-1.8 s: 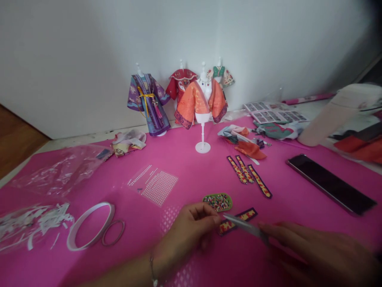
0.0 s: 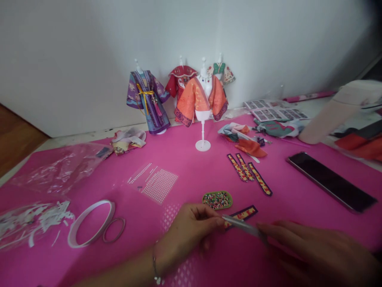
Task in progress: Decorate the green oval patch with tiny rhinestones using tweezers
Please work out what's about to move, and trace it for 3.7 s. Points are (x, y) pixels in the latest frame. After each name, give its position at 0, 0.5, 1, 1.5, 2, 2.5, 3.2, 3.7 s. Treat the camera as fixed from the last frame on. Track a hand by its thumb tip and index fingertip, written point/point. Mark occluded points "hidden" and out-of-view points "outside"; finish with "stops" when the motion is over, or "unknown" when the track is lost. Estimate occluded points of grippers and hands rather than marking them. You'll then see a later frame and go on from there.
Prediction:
left hand: (230, 223)/(222, 230) (232, 222)/(224, 229) (229, 222)/(222, 228) (226, 222)/(220, 228) (223, 220)/(221, 226) (224, 223)/(222, 230) (223, 220)/(223, 228) (222, 216)/(217, 222)

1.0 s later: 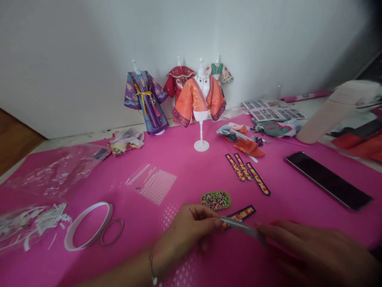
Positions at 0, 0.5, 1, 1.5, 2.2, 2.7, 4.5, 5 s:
left hand: (228, 223)/(221, 229) (225, 222)/(219, 228) (222, 220)/(220, 226) (222, 223)/(221, 230) (222, 221)/(221, 228) (220, 216)/(215, 222) (217, 229)/(224, 231) (217, 228)/(224, 232)
right hand: (284, 239)/(260, 238) (282, 240)/(258, 235) (281, 244)/(257, 236) (283, 245)/(256, 239) (283, 240)/(257, 241) (282, 240)/(258, 235) (277, 246)/(256, 245) (269, 244)/(253, 239)

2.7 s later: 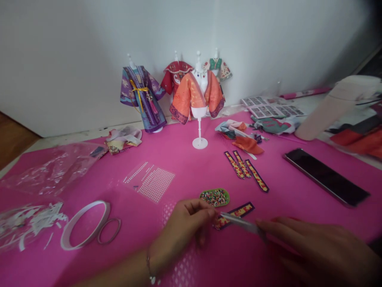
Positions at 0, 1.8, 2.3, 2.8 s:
left hand: (219, 214)/(214, 220) (216, 226)/(223, 229) stops
right hand: (280, 236)/(256, 232) (275, 242)/(255, 241) (268, 240)/(251, 236) (274, 242)/(256, 242)

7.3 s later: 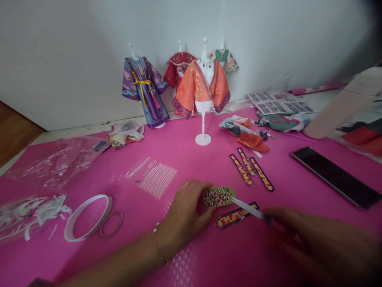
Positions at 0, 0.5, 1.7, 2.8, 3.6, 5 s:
green oval tray of rhinestones: (219, 196) (226, 205) (226, 205) (229, 209) stops
red-handled scissors: (266, 218) (265, 225) (265, 228) stops
left hand: (210, 202)/(213, 189) (218, 212)/(222, 197) (220, 211)/(222, 199) (222, 214)/(225, 202) (224, 214)/(227, 204) (226, 214)/(225, 203)
right hand: (275, 238)/(265, 219) (279, 243)/(261, 229) (280, 243)/(261, 231) (281, 243)/(260, 230) (282, 242)/(263, 231) (288, 245)/(265, 231)

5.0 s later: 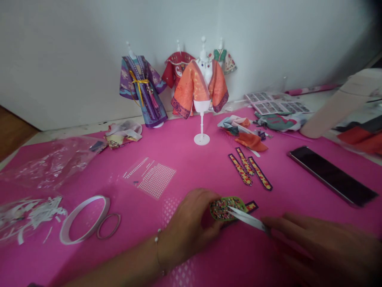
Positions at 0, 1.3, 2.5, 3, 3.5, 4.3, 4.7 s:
green oval tray of rhinestones: (227, 209) (228, 209) (228, 209) (217, 196) stops
left hand: (225, 214)/(224, 203) (225, 214)/(224, 203) (225, 214)/(226, 202) (206, 200)/(212, 192) (210, 207)/(215, 208) (222, 225)/(226, 227) (221, 225)/(227, 227)
right hand: (286, 243)/(263, 230) (282, 241)/(260, 229) (282, 240)/(259, 228) (280, 237)/(259, 230) (279, 235)/(259, 236) (277, 242)/(258, 242) (279, 242)/(259, 242)

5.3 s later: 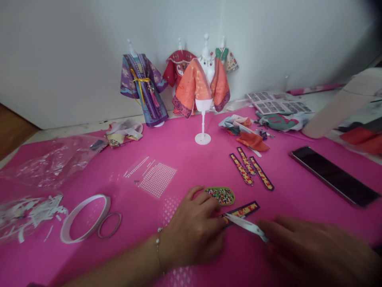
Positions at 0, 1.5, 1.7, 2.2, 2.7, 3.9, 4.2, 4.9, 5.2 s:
green oval tray of rhinestones: (219, 196) (226, 205) (227, 206) (227, 207) (227, 208) (228, 208) (228, 209) (223, 204) (216, 194)
red-handled scissors: (262, 233) (267, 227) (267, 228) (267, 229) (267, 230) (267, 230) (267, 230) (267, 225) (265, 230)
left hand: (221, 225)/(231, 225) (221, 212)/(227, 200) (222, 212)/(227, 201) (225, 213)/(228, 202) (226, 213)/(229, 203) (225, 214)/(229, 204) (224, 215)/(229, 204) (218, 209)/(224, 199) (206, 201)/(214, 194)
right hand: (279, 239)/(264, 240) (287, 238)/(264, 228) (287, 238)/(264, 230) (286, 237)/(263, 232) (287, 237)/(263, 232) (287, 238)/(264, 231) (285, 241)/(264, 232) (285, 237)/(264, 228) (283, 241)/(259, 230)

